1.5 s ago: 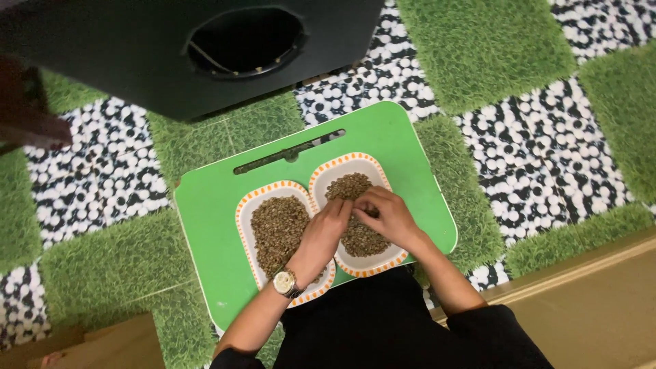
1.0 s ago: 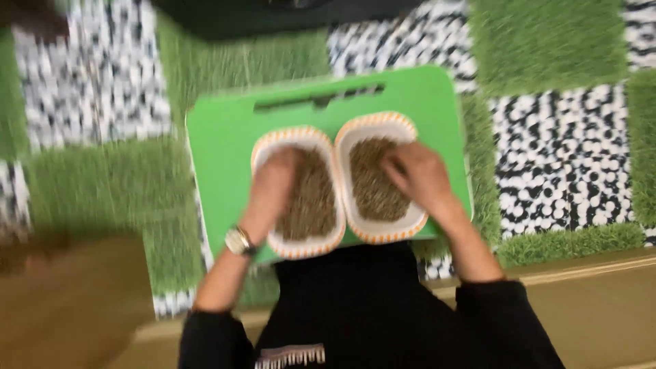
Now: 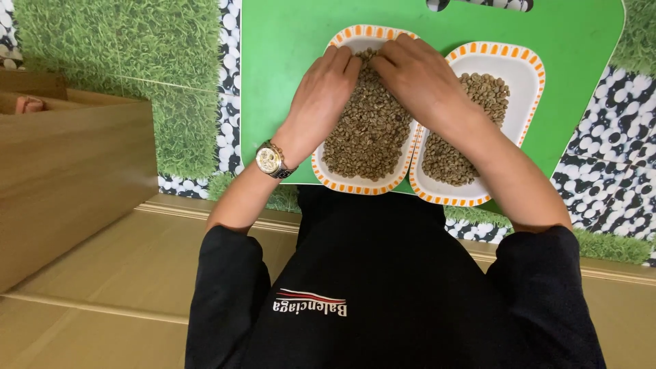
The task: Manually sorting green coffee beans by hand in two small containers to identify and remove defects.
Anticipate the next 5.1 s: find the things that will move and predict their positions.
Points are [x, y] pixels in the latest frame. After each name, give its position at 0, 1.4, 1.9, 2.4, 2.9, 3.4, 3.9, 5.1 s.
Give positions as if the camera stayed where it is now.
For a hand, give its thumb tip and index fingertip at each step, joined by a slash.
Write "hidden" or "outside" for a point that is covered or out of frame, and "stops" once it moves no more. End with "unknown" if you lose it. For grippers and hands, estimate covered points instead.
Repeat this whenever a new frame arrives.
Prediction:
green coffee bean: hidden hidden hidden hidden hidden [447, 129] [481, 127] hidden
left hand: [348, 76]/[352, 71] [353, 80]/[358, 72] [370, 83]/[367, 85] [364, 90]/[367, 93] [405, 118]/[412, 118] [449, 134]/[454, 133] [472, 132]/[483, 129] [368, 98]/[362, 97]
right hand: [385, 74]/[379, 65] [374, 79]/[378, 69] [371, 80]/[372, 72] [413, 98]/[416, 98] [457, 125]/[457, 121] [446, 133]/[447, 129] [482, 132]/[487, 132] [396, 77]/[392, 71]

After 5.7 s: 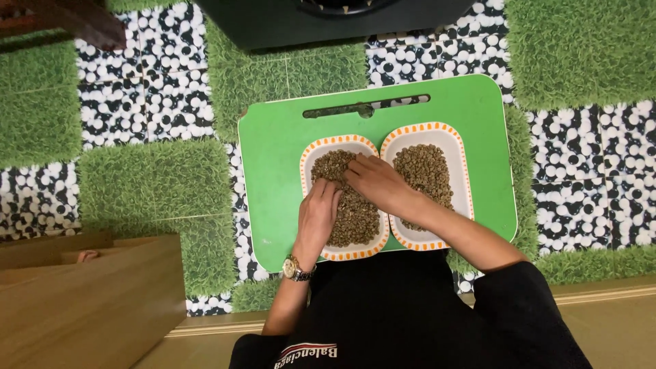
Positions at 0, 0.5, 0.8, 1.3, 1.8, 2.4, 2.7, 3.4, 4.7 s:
right hand: [350, 178]/[351, 177] [345, 177]/[343, 168] [346, 177]/[341, 168] [345, 177]/[350, 178] [344, 178]/[351, 178] [346, 179]/[351, 178] [347, 180]/[353, 178] [352, 176]/[350, 173] [349, 179]/[352, 180]

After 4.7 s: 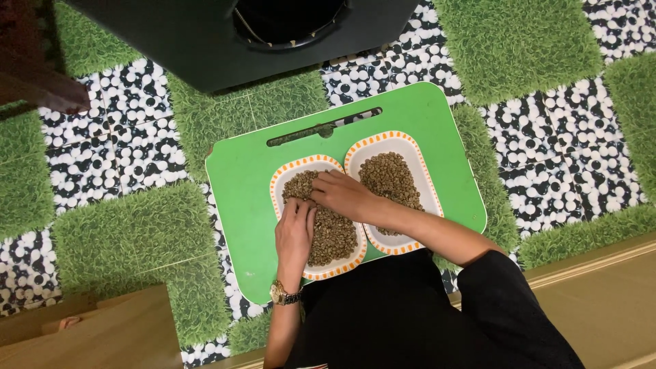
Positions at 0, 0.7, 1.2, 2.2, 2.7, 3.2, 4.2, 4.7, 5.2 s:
green coffee bean: hidden hidden hidden hidden hidden hidden [347, 197] [345, 198] [328, 211]
left hand: [315, 208]/[314, 209] [325, 208]/[322, 208] [366, 183]/[368, 178] [290, 213]/[284, 203] [277, 214]/[282, 206] [279, 212]/[280, 207] [347, 197]/[346, 194] [347, 200]/[344, 197] [306, 212]/[317, 211]
right hand: [316, 197]/[319, 197] [379, 165]/[378, 164] [386, 172]/[387, 168] [341, 198]/[340, 186] [308, 203]/[306, 191] [310, 196]/[307, 193] [352, 196]/[349, 195] [350, 199]/[349, 197] [339, 214]/[338, 206]

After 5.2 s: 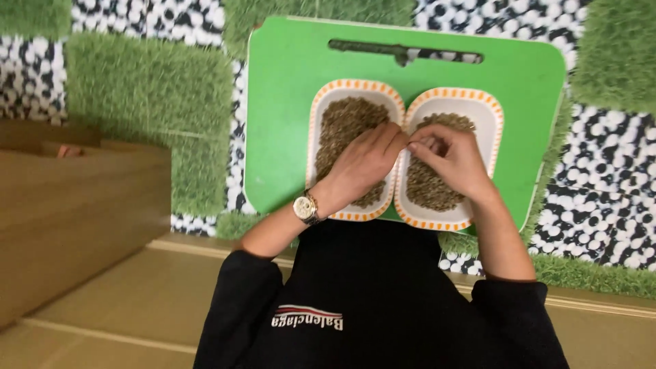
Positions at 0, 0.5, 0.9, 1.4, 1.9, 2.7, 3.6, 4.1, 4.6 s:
green coffee bean: [408, 144] [457, 143] hidden hidden hidden hidden hidden hidden hidden
left hand: [392, 135]/[403, 139] [330, 129]/[335, 121] [346, 119]/[353, 114] [346, 125]/[351, 118] [358, 116]/[358, 112] [485, 117]/[465, 115] [365, 128]/[366, 107] [366, 123]/[368, 112] [370, 120]/[365, 118]
right hand: [412, 151]/[414, 142] [465, 142]/[468, 140] [377, 128]/[378, 115] [369, 122]/[369, 112] [418, 118]/[419, 113] [508, 141]/[512, 132] [383, 128]/[388, 118] [374, 119]/[375, 116] [438, 130]/[446, 124]

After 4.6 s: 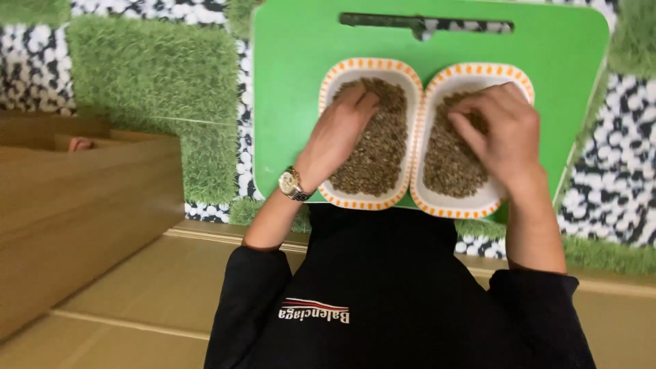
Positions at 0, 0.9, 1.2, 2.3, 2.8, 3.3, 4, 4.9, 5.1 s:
left hand: [377, 108]/[373, 106] [488, 122]/[508, 117] [500, 126]/[511, 121] [363, 99]/[363, 91] [355, 103]/[361, 87] [356, 98]/[368, 84] [367, 117]/[373, 117] [380, 126]/[385, 122] [384, 133]/[389, 132]
right hand: [452, 117]/[461, 111] [496, 129]/[495, 123] [494, 129]/[494, 125] [475, 115]/[481, 106] [405, 99]/[397, 87] [400, 94]/[394, 89] [394, 94]/[399, 90] [494, 106]/[502, 101] [460, 117]/[462, 108]

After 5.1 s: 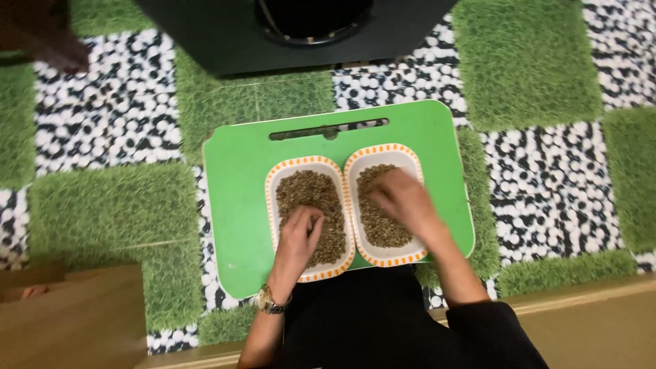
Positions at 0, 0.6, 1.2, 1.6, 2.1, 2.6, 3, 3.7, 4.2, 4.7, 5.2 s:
left hand: [320, 220]/[323, 218] [329, 219]/[330, 219] [332, 222]/[334, 220] [342, 221]/[342, 220] [317, 198]/[304, 193] [310, 198]/[308, 194] [311, 197]/[308, 199] [318, 195]/[306, 200] [331, 198]/[320, 202] [370, 201]/[365, 197] [329, 200]/[322, 193]
right hand: [372, 195]/[372, 189] [335, 219]/[338, 217] [388, 190]/[389, 183] [346, 214]/[344, 213] [394, 197]/[397, 192] [327, 184]/[327, 175] [322, 182]/[320, 178] [329, 193]/[330, 194] [335, 192]/[330, 191] [386, 193]/[383, 186] [391, 186]/[392, 181]

